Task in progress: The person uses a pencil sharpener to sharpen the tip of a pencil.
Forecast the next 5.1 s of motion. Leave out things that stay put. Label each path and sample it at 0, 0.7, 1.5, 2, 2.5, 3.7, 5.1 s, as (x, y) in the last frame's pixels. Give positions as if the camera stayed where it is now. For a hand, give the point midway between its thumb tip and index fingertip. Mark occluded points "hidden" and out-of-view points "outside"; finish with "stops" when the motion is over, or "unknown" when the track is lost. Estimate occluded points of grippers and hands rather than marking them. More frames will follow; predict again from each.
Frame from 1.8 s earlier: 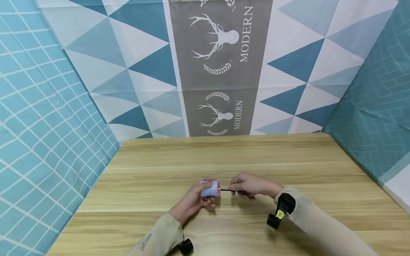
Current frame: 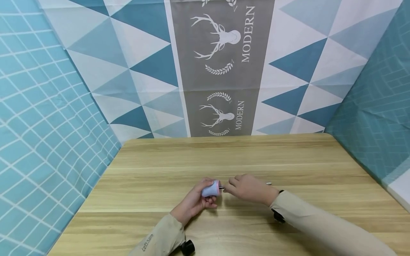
black pencil: (223, 188) (232, 192) (221, 187) (232, 190) (222, 188) (222, 186) (226, 186)

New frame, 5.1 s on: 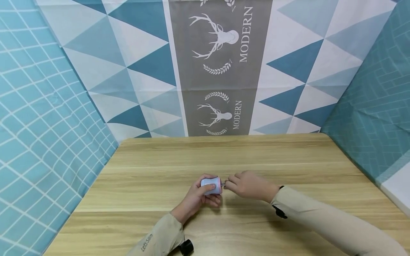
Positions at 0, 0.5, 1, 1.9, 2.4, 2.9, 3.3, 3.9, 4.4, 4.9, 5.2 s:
black pencil: (224, 185) (226, 184) (229, 183) (229, 190) (222, 184) (229, 185) (233, 191) (221, 186) (229, 190) (223, 185) (226, 187)
right hand: (225, 187) (222, 193) (222, 190) (226, 189) (223, 187) (222, 190) (222, 192) (222, 191) (223, 189) (221, 188) (217, 188)

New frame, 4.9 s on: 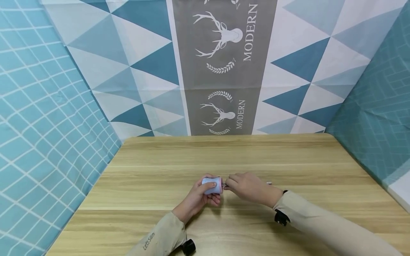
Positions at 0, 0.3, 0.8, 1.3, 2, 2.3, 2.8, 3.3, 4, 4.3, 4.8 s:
black pencil: (226, 185) (228, 187) (233, 190) (223, 185) (234, 192) (234, 191) (234, 191) (234, 190) (231, 185) (236, 192) (234, 192)

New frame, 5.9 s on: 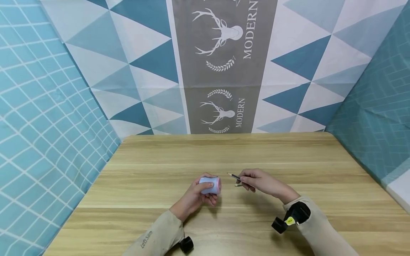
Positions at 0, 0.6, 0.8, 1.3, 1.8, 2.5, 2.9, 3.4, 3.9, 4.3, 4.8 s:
black pencil: (242, 180) (273, 166) (280, 169) stops
green pencil: (240, 185) (240, 185) (240, 185) (240, 185) (240, 185) (240, 185) (255, 183) (256, 181) (253, 177) (246, 185) (239, 185)
right hand: (237, 182) (267, 162) (276, 165) (276, 170) (275, 171) (257, 176) (253, 187) (254, 184) (253, 182) (245, 188) (231, 189)

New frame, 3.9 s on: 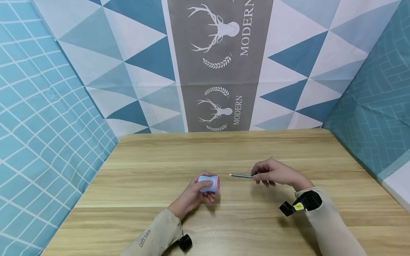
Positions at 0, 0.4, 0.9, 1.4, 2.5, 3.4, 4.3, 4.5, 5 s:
green pencil: (249, 176) (241, 185) (234, 185) (226, 182) (223, 180) (230, 188) (228, 190) (228, 190) (215, 184)
right hand: (251, 179) (242, 186) (228, 187) (224, 184) (227, 179) (224, 185) (223, 185) (223, 187) (225, 182)

